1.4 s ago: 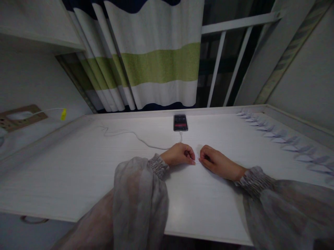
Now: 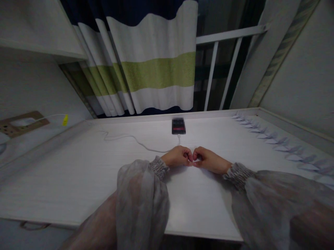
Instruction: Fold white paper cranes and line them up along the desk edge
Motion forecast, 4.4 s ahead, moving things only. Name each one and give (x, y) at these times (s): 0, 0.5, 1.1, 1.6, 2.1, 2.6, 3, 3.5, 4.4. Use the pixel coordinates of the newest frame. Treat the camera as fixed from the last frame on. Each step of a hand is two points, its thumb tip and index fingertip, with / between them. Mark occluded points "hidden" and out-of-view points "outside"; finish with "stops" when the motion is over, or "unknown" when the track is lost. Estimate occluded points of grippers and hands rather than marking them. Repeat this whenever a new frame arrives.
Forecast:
white origami paper: (194, 160) (194, 157) (195, 156) (193, 157) (196, 158) (199, 154) (198, 157) (197, 156) (194, 155)
left hand: (193, 167)/(192, 162) (191, 167)/(191, 162) (190, 167)/(191, 162) (190, 167)/(191, 162) (194, 167)/(196, 166) (200, 170)/(204, 162) (193, 158)/(197, 157) (193, 158)/(198, 158) (193, 158)/(194, 158)
right hand: (193, 164)/(194, 160) (201, 164)/(198, 159) (193, 155)/(197, 157) (198, 161)/(196, 158) (198, 158)/(196, 159) (198, 148)/(195, 150) (202, 157)/(200, 153) (200, 162)/(198, 163) (198, 159)/(195, 162)

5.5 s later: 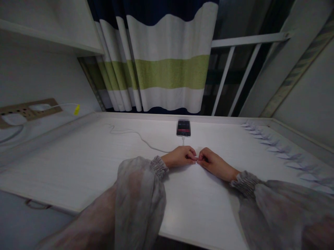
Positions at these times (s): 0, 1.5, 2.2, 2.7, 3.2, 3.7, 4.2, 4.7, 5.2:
left hand: (195, 163)/(197, 162) (199, 163)/(196, 161) (200, 163)/(196, 160) (200, 163)/(196, 163) (200, 163)/(197, 163) (199, 162)/(196, 164) (201, 163)/(197, 163) (202, 166)/(197, 160) (198, 165)/(196, 160)
right hand: (198, 160)/(199, 161) (202, 160)/(201, 162) (202, 161)/(202, 162) (204, 161)/(201, 162) (207, 161)/(203, 159) (197, 162)/(199, 160) (208, 165)/(201, 160) (208, 165)/(201, 159) (213, 167)/(203, 159)

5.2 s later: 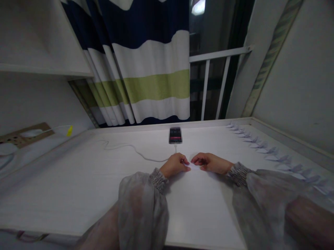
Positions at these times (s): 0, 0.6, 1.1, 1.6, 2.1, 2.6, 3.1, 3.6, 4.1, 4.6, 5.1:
white origami paper: (193, 164) (189, 161) (190, 163) (188, 160) (184, 150) (181, 146) (185, 149) (188, 151) (187, 153) (187, 154) (188, 152)
left hand: (190, 171)/(188, 165) (189, 171)/(187, 163) (189, 170)/(187, 160) (189, 165)/(186, 160) (183, 147)/(182, 147) (179, 146)/(179, 146) (183, 150)/(179, 141) (187, 151)/(184, 144) (189, 154)/(185, 146) (191, 157)/(186, 147) (192, 158)/(185, 146)
right hand: (203, 171)/(193, 164) (191, 168)/(191, 163) (198, 168)/(193, 162) (194, 163)/(193, 161) (185, 144)/(189, 142) (181, 149)/(184, 142) (191, 148)/(189, 144) (194, 150)/(191, 147) (193, 153)/(191, 152) (190, 153)/(191, 153) (191, 157)/(185, 154)

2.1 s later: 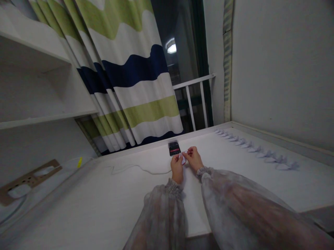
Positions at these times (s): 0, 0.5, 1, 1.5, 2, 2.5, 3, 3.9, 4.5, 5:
left hand: (182, 155)/(182, 156) (179, 155)/(179, 155) (182, 157)/(178, 151) (186, 158)/(182, 153) (188, 160)/(184, 154) (190, 162)/(184, 155) (190, 162)/(184, 155) (188, 161)/(184, 156) stops
right hand: (183, 153)/(187, 150) (181, 157)/(182, 151) (189, 155)/(187, 152) (191, 156)/(189, 154) (191, 158)/(189, 158) (189, 159)/(190, 159) (190, 161)/(185, 161) (189, 163)/(186, 162) (189, 164)/(187, 160) (189, 165)/(186, 164)

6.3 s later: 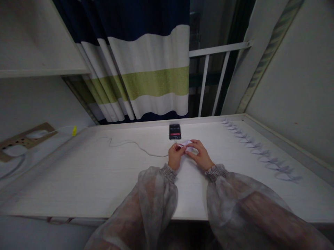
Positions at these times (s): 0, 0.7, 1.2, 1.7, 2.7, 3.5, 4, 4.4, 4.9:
white origami paper: (187, 144) (187, 148) (187, 145) (189, 147) (187, 153) stops
left hand: (187, 147)/(183, 147) (187, 149)/(184, 148) (188, 148)/(183, 140) (189, 153)/(185, 140) (192, 156)/(188, 153) (190, 157)/(189, 154) stops
right hand: (187, 151)/(187, 148) (188, 153)/(185, 152) (190, 150)/(190, 145) (190, 150)/(192, 144) (190, 150)/(189, 151) (191, 149)/(189, 151) (193, 147)/(191, 148) (192, 148)/(192, 151) (193, 147)/(193, 150)

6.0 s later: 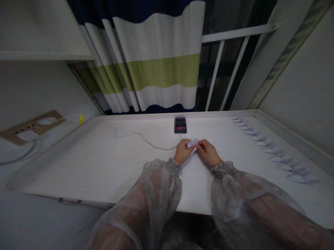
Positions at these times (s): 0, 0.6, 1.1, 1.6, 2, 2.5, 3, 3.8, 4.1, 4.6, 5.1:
right hand: (197, 146)/(197, 147) (195, 145)/(196, 146) (199, 142)/(197, 143) (202, 141)/(200, 142) (196, 146)/(196, 145) (197, 146)/(197, 147) (198, 146)/(195, 145) (200, 147)/(194, 145) (200, 147)/(195, 147) (202, 146)/(195, 145) (198, 143)/(199, 142)

